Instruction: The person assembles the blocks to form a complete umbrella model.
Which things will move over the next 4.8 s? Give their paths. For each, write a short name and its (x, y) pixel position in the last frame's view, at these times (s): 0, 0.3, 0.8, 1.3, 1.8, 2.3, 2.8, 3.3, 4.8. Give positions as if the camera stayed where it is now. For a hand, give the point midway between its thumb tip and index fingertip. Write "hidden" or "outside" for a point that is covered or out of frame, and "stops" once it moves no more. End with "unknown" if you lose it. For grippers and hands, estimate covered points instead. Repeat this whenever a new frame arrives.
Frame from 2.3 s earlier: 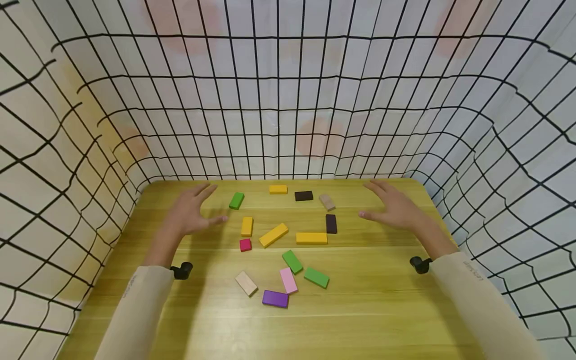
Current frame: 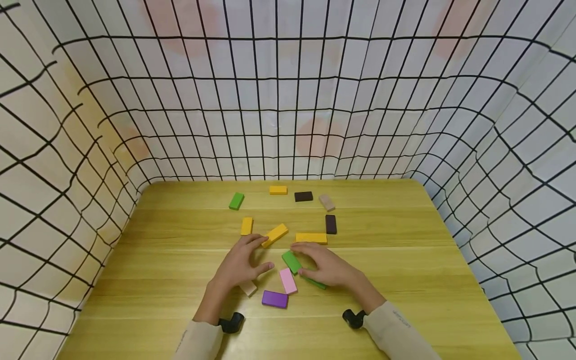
green block: (292, 261) (292, 261) (293, 259) (292, 251) (292, 244) (291, 241) stops
left hand: (275, 250) (276, 252) (275, 253) (275, 253) (275, 253) (275, 253) (281, 257) (291, 274) (291, 271)
right hand: (298, 259) (296, 260) (295, 258) (296, 249) (295, 243) (294, 240) stops

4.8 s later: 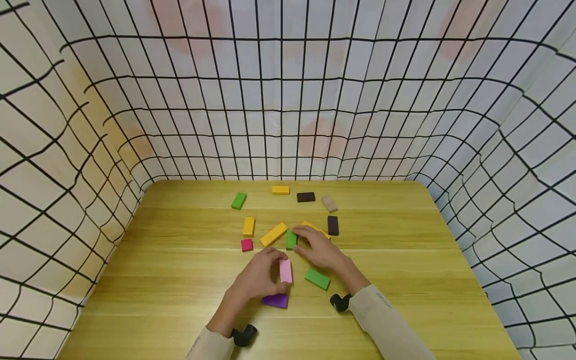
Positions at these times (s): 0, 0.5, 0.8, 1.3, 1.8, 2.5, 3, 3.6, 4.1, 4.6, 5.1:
pink block: (286, 271) (288, 263) (289, 261) (290, 260) stops
left hand: (292, 271) (293, 263) (294, 261) (295, 260) (295, 259) (295, 249) stops
right hand: (297, 237) (296, 236) (296, 236) (296, 237) (295, 239) (295, 239) (295, 238) (300, 242) (313, 256) (320, 271) (319, 277)

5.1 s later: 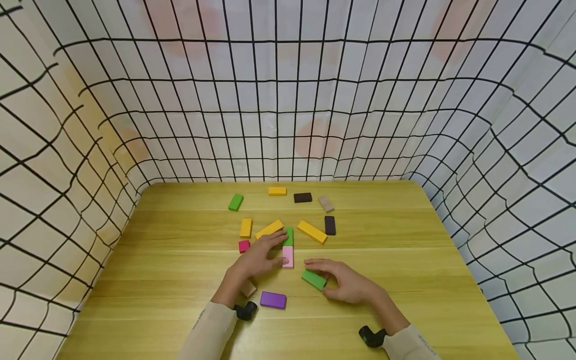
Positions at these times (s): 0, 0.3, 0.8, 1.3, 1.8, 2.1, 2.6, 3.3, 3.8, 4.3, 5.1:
green block: (314, 280) (311, 281) (305, 281) (295, 282) stops
right hand: (317, 277) (312, 279) (306, 280) (294, 281) (291, 281) (294, 280) (293, 280) (296, 276) (304, 265) (312, 232) (309, 227)

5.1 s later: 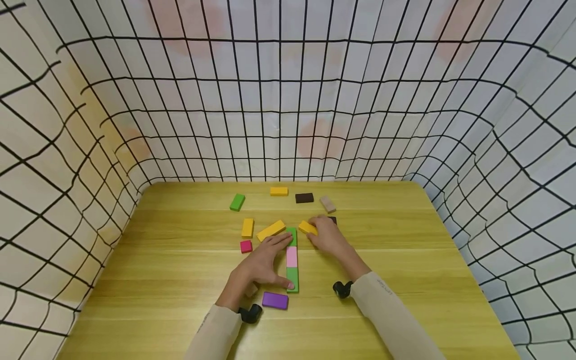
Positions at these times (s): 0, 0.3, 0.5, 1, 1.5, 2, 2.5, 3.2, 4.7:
right hand: (311, 227) (307, 221) (305, 220) (302, 220) (301, 222) (301, 223) (301, 223) (297, 248) (297, 251)

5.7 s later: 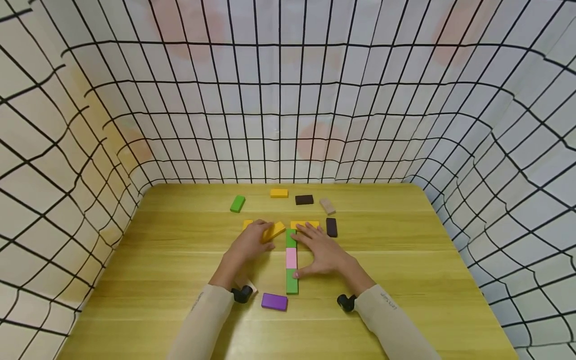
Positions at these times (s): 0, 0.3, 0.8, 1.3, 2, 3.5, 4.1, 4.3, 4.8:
left hand: (279, 233) (276, 234) (275, 226) (278, 225) (279, 226) (295, 249) (299, 253) unknown

